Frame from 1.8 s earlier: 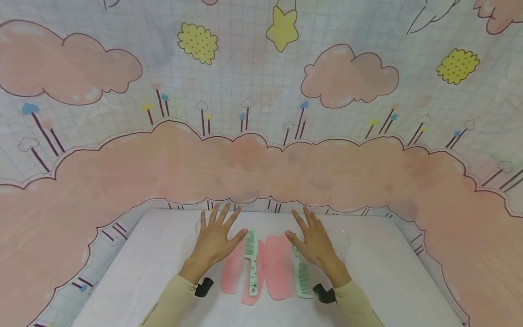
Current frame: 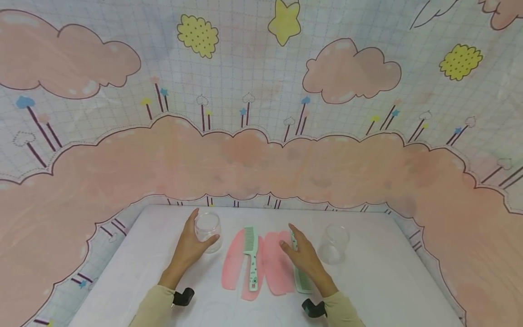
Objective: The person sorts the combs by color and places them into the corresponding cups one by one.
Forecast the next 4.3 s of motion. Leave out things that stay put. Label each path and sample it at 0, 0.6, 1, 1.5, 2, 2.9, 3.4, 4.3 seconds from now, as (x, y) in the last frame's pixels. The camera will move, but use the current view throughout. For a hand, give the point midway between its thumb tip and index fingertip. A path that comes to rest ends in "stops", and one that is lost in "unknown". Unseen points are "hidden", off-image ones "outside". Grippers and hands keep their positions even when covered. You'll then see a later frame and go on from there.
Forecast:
mint green wide-tooth comb: (299, 270) (299, 270) (299, 270) (299, 270) (299, 270) (299, 257) (298, 262) (292, 249)
right hand: (280, 232) (278, 237) (274, 240) (280, 239) (291, 244) (292, 246) (288, 249) (286, 234)

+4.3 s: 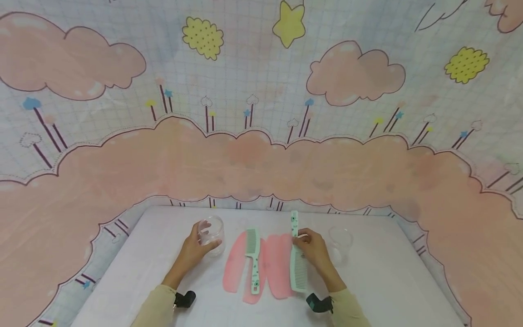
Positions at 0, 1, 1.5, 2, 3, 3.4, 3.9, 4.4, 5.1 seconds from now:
mint green wide-tooth comb: (297, 252) (289, 238) (279, 231) (267, 228) (249, 213) (240, 206) (231, 202) (224, 207) (218, 213)
right hand: (289, 237) (283, 224) (274, 218) (264, 216) (249, 201) (241, 196) (230, 194) (222, 197) (212, 205)

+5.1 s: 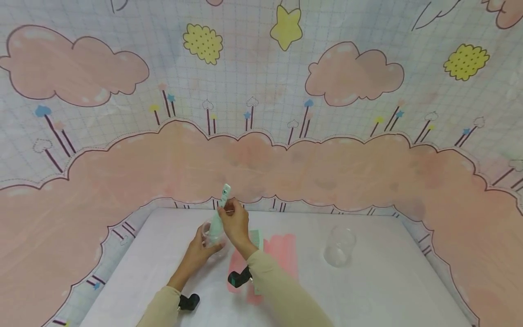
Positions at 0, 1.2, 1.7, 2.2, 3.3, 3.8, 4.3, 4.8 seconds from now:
mint green fine-tooth comb: (255, 240) (255, 240) (255, 240) (255, 240) (255, 240) (255, 240) (255, 240) (256, 258)
right hand: (215, 206) (216, 215) (225, 216) (239, 220) (268, 227) (264, 242) (260, 251) (254, 258)

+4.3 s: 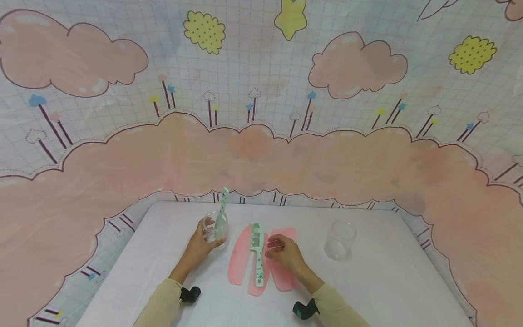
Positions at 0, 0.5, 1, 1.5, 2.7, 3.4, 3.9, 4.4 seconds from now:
mint green fine-tooth comb: (259, 254) (258, 254) (255, 254) (254, 252) (257, 260) (259, 251) (260, 238) (263, 232)
right hand: (262, 247) (256, 255) (251, 256) (247, 259) (249, 267) (248, 255) (251, 240) (256, 235)

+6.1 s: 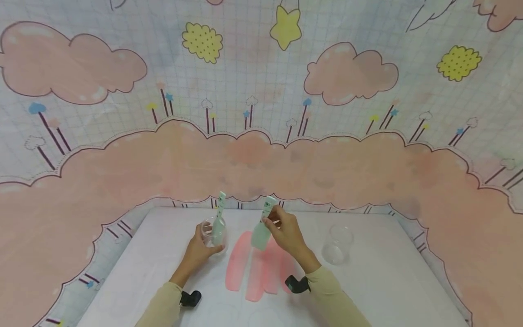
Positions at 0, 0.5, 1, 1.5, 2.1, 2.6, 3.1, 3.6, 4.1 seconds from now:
mint green fine-tooth comb: (265, 223) (257, 220) (246, 213) (232, 204) (223, 202) (217, 210) (216, 216) stops
right hand: (259, 217) (253, 213) (243, 204) (231, 196) (221, 193) (213, 200) (211, 206) (213, 210) (214, 212)

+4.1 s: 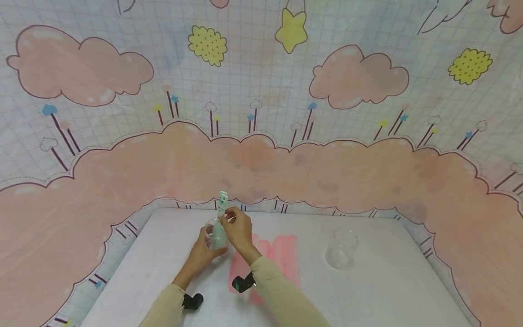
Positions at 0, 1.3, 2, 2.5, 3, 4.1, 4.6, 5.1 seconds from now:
right hand: (217, 214) (239, 212) (265, 222) (284, 225) (313, 223) (342, 232) (336, 236) (327, 235)

